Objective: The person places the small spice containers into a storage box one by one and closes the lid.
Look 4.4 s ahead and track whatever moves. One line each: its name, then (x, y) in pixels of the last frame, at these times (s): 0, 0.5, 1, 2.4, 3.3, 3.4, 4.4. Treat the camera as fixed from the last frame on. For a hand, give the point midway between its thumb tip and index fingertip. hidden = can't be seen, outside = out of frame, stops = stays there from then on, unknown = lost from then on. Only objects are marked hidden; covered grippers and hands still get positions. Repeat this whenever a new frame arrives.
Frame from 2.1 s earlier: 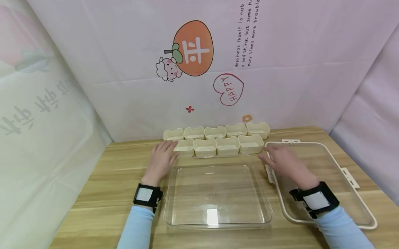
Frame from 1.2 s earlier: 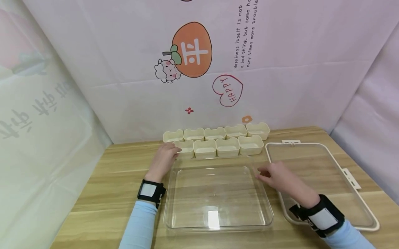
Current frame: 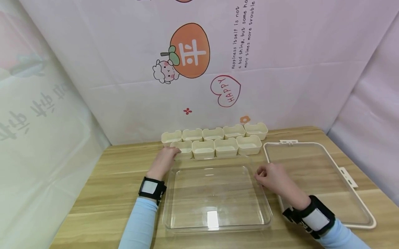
small cream spice container: (181, 149) (181, 150) (180, 150) (177, 147) (177, 150) (177, 151) (183, 160)
left hand: (182, 153) (182, 154) (179, 152) (177, 154) (176, 156) (176, 157) (180, 167)

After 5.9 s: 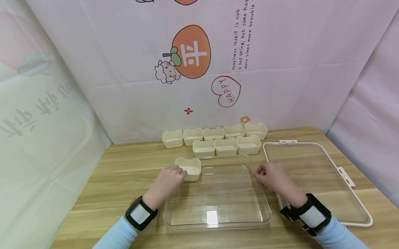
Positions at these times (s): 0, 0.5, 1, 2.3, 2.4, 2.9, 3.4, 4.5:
left hand: (184, 176) (182, 178) (181, 179) (182, 179) (182, 179) (180, 178) (182, 168) (194, 149)

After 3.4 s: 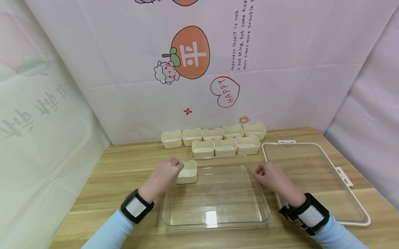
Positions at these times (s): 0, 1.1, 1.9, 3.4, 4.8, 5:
left hand: (181, 168) (193, 149) (199, 152) stops

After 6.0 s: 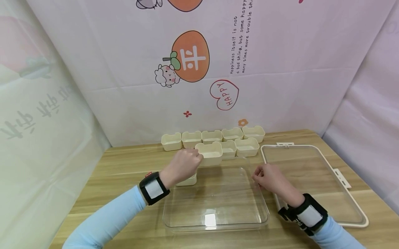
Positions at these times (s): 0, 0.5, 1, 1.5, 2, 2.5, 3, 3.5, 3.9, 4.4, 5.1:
small cream spice container: (209, 153) (211, 160) (213, 163) (214, 167) (213, 170) (212, 171) stops
left hand: (199, 160) (201, 166) (203, 170) (203, 173) (206, 176) (206, 177) (205, 178) (205, 178) (204, 177) (205, 177) (213, 158)

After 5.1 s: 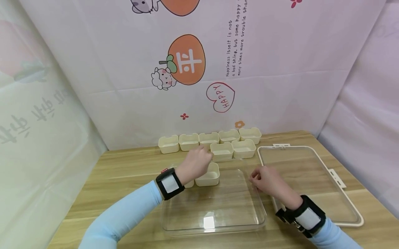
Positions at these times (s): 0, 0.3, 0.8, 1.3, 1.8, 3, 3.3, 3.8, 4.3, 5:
left hand: (210, 159) (213, 155) (216, 150) (219, 149) (221, 150) (217, 152) stops

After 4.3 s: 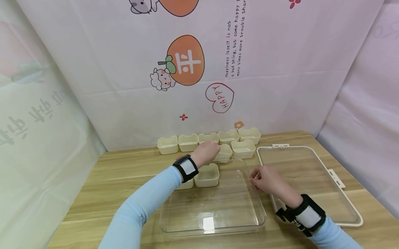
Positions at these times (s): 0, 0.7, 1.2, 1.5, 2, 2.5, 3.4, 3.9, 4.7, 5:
small cream spice container: (221, 153) (223, 149) (224, 147) (225, 148) (227, 150) (229, 154) (234, 163) (235, 167) (234, 170) (233, 171)
left hand: (218, 152) (216, 152) (216, 152) (217, 154) (216, 157) (217, 161) (223, 170) (224, 173) (224, 177) (224, 177)

